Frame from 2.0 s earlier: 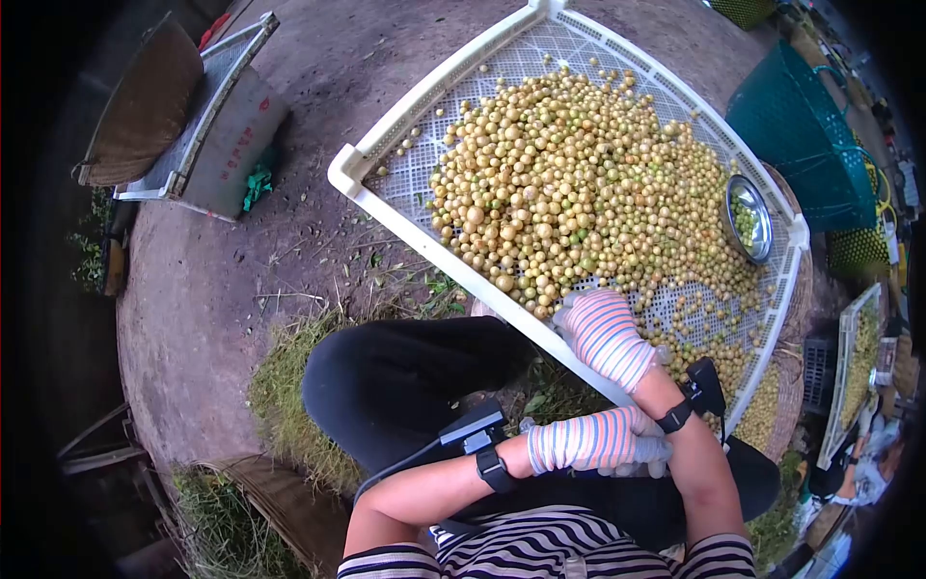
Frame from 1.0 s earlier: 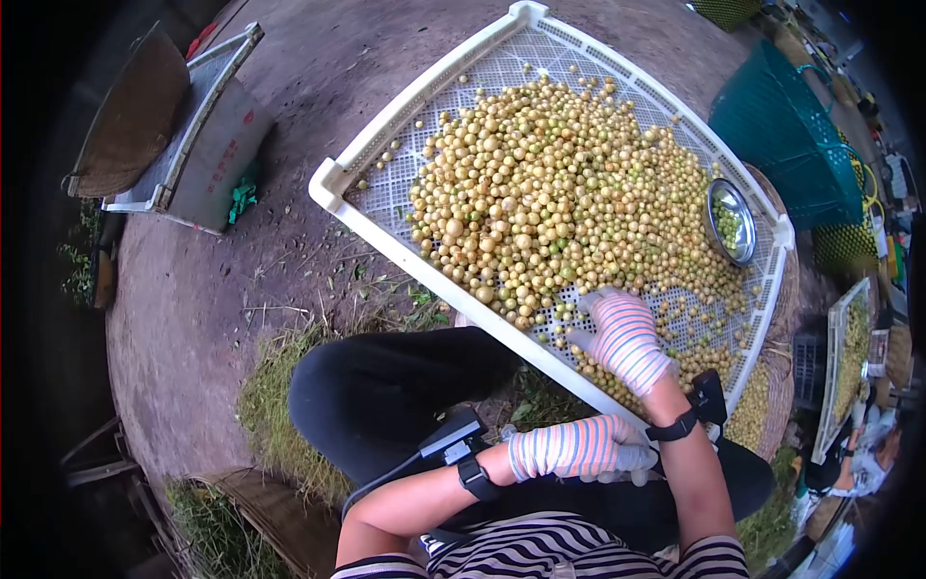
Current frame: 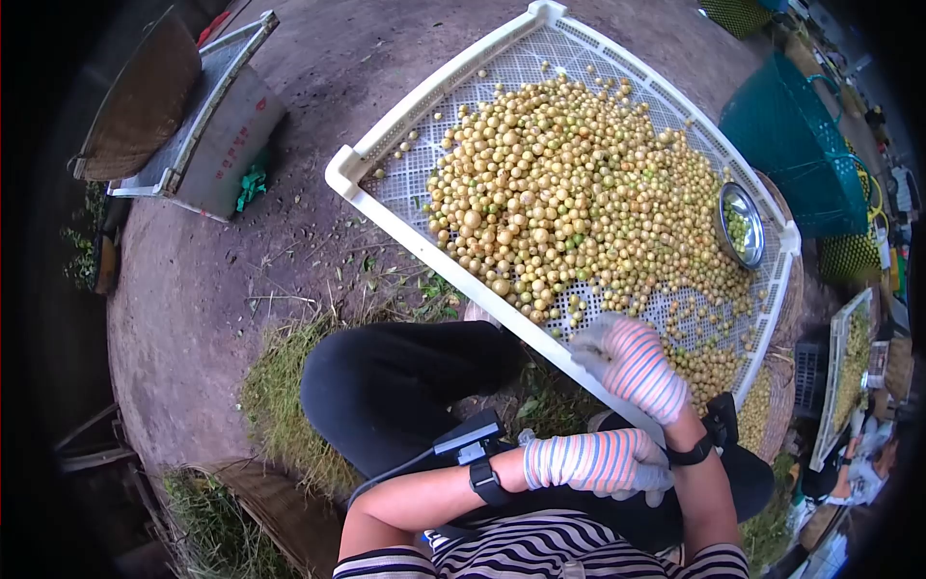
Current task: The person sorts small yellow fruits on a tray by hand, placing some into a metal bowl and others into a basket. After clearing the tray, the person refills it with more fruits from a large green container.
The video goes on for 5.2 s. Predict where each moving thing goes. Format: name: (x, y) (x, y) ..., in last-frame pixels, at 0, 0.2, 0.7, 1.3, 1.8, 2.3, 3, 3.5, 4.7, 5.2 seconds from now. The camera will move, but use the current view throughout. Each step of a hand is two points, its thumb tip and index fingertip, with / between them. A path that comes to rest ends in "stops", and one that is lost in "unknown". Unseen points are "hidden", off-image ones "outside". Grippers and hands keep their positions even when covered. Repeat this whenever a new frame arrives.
left hand: (670, 478)/(651, 503) (671, 463)/(652, 490) (665, 436)/(649, 465) (645, 413)/(640, 441) (631, 385)/(640, 417) (630, 384)/(644, 406) (647, 396)/(647, 425) (609, 350)/(587, 324) (601, 341)/(592, 322) (590, 354)/(582, 333)
right hand: (576, 364)/(578, 350) (556, 326)/(547, 306) (581, 294)/(585, 280) (584, 299)/(580, 287) (577, 304)/(580, 298) (567, 309)/(557, 287) (555, 315)/(571, 306) (616, 311)/(618, 314) (610, 324)/(611, 329) (605, 429)/(611, 421)

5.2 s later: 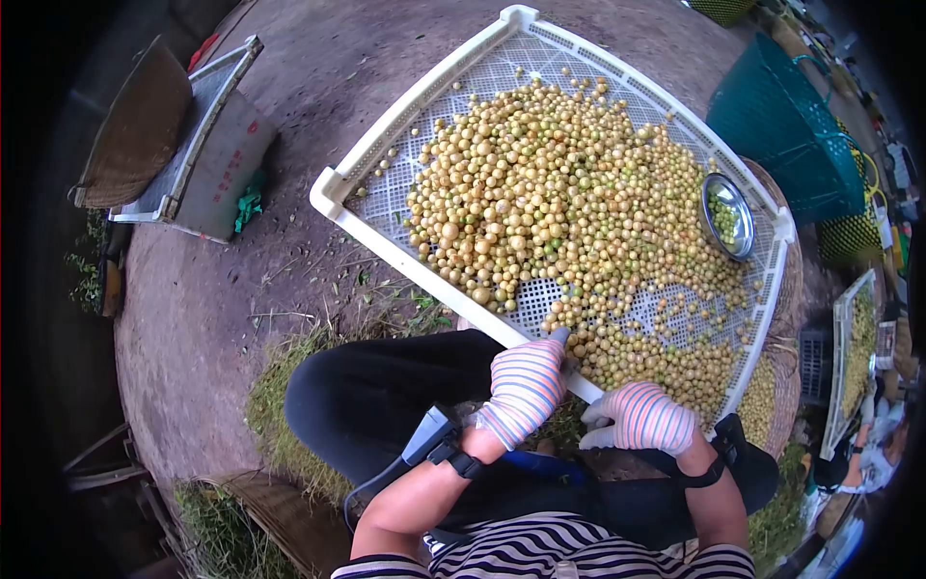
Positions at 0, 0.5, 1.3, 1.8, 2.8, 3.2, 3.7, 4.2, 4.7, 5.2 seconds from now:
left hand: (570, 357)/(562, 336) (526, 288)/(533, 290) (569, 302)/(573, 307) (572, 304)/(573, 309) (577, 304)/(577, 312) (584, 307)/(583, 315) (612, 351)/(615, 321) (606, 357)/(603, 332) stops
right hand: (588, 431)/(596, 423) (589, 360)/(585, 349) (612, 300)/(614, 300) (608, 297)/(612, 297) (642, 322)/(648, 322) (637, 302)/(643, 299) (624, 342)/(629, 342) (668, 369)/(670, 363) (671, 374)/(673, 374) (656, 360)/(660, 363)

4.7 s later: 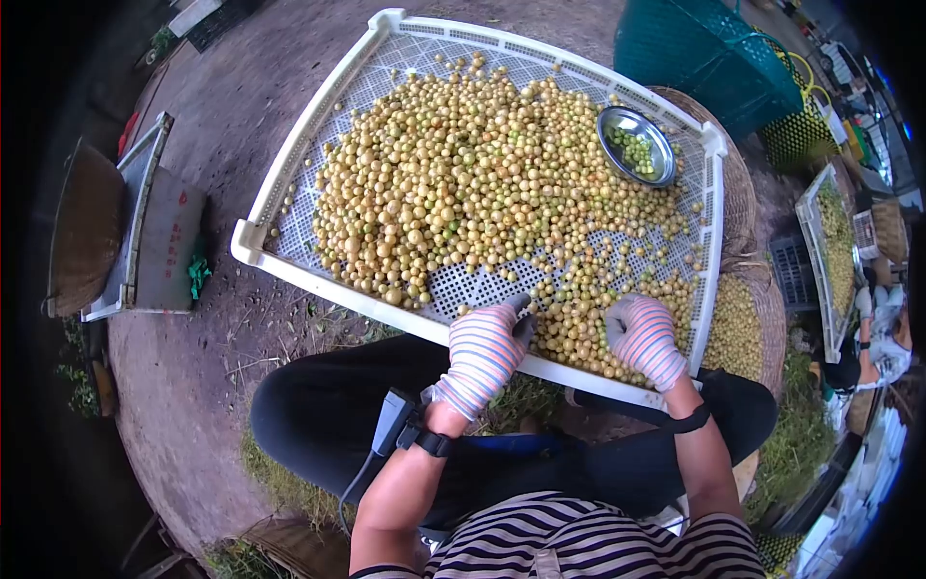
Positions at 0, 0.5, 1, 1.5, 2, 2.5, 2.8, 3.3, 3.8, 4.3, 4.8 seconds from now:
left hand: (531, 320)/(523, 301) (530, 320)/(521, 302) (533, 320)/(526, 301) (520, 315)/(512, 293) (531, 318)/(523, 298) (551, 329)/(537, 309) (579, 336)/(566, 309) (539, 327)/(533, 322) (541, 335)/(535, 323) (544, 332)/(538, 317) (546, 321)/(538, 299)
right hand: (613, 324)/(617, 323) (590, 314)/(596, 315) (565, 272)/(569, 268) (549, 415)/(557, 404) (587, 280)/(587, 263) (625, 290)/(629, 289) (584, 313)/(590, 314) (569, 279)/(557, 254) (560, 267)/(552, 255) (597, 265)/(592, 249) (569, 290)/(574, 286)

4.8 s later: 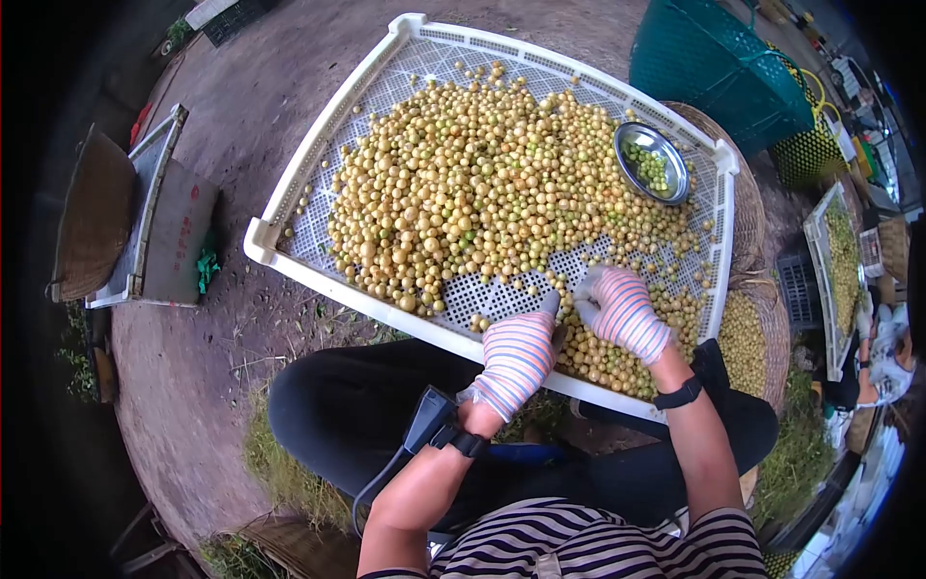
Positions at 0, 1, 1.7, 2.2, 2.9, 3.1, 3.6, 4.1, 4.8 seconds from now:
left hand: (557, 334)/(551, 312) (567, 319)/(558, 306) (560, 310)/(574, 313) (551, 298)/(559, 295) (568, 341)/(559, 308) (569, 335)/(555, 313) (564, 317)/(551, 303) (560, 298)/(563, 302) (533, 277)/(566, 292)
right hand: (582, 304)/(587, 300) (593, 272)/(590, 265) (596, 273)/(591, 258) (568, 255)/(561, 241) (578, 310)/(571, 298) (577, 304)/(568, 295) (568, 296)/(557, 287) (572, 246)/(575, 243) (584, 300)/(590, 311)

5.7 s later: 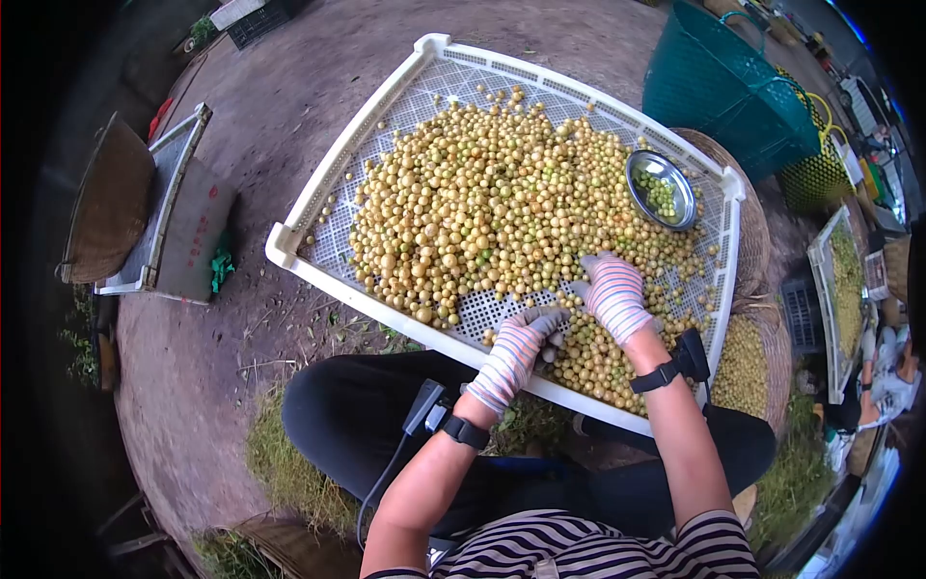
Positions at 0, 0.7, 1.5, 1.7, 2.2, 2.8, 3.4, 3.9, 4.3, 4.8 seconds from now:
left hand: (557, 313)/(567, 315) (534, 297)/(557, 308) (561, 317)/(577, 336) (578, 345)/(592, 365) (573, 348)/(585, 369) (584, 366)/(592, 379) (547, 317)/(552, 314) (472, 294)/(473, 293) (447, 286)/(462, 284) (453, 287)/(482, 292)
right hand: (582, 281)/(591, 272) (571, 294)/(576, 292) (555, 291)/(549, 267) (582, 312)/(581, 304) (566, 306)/(570, 299) (547, 255)/(550, 244) (538, 297)/(541, 296) (513, 297)/(506, 287) (480, 268)/(485, 251) (487, 286)/(484, 273)

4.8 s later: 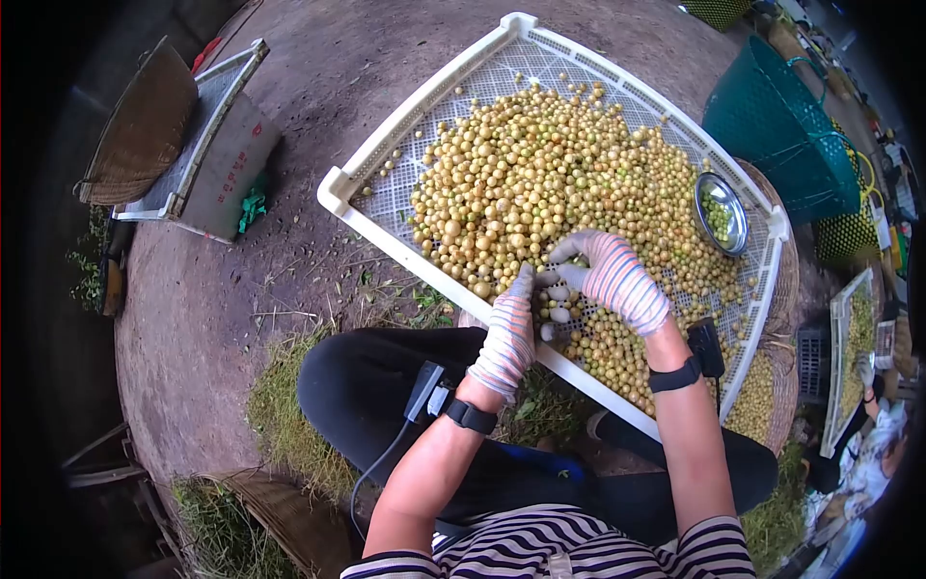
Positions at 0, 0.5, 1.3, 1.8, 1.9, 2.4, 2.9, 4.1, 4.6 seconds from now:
left hand: (526, 266)/(552, 277) (507, 255)/(527, 261) (542, 263)/(560, 270) (542, 262)/(560, 273) (548, 263)/(567, 275) (551, 264)/(568, 275) (532, 257)/(551, 265) (584, 293)/(575, 273) (589, 319)/(581, 294)
right hand: (561, 272)/(558, 259) (552, 292)/(553, 289) (606, 292)/(604, 289) (602, 375)/(607, 371) (595, 351)/(601, 340) (597, 273)/(599, 270) (592, 353)/(585, 345) (589, 286)/(589, 286) (623, 351)/(620, 360)

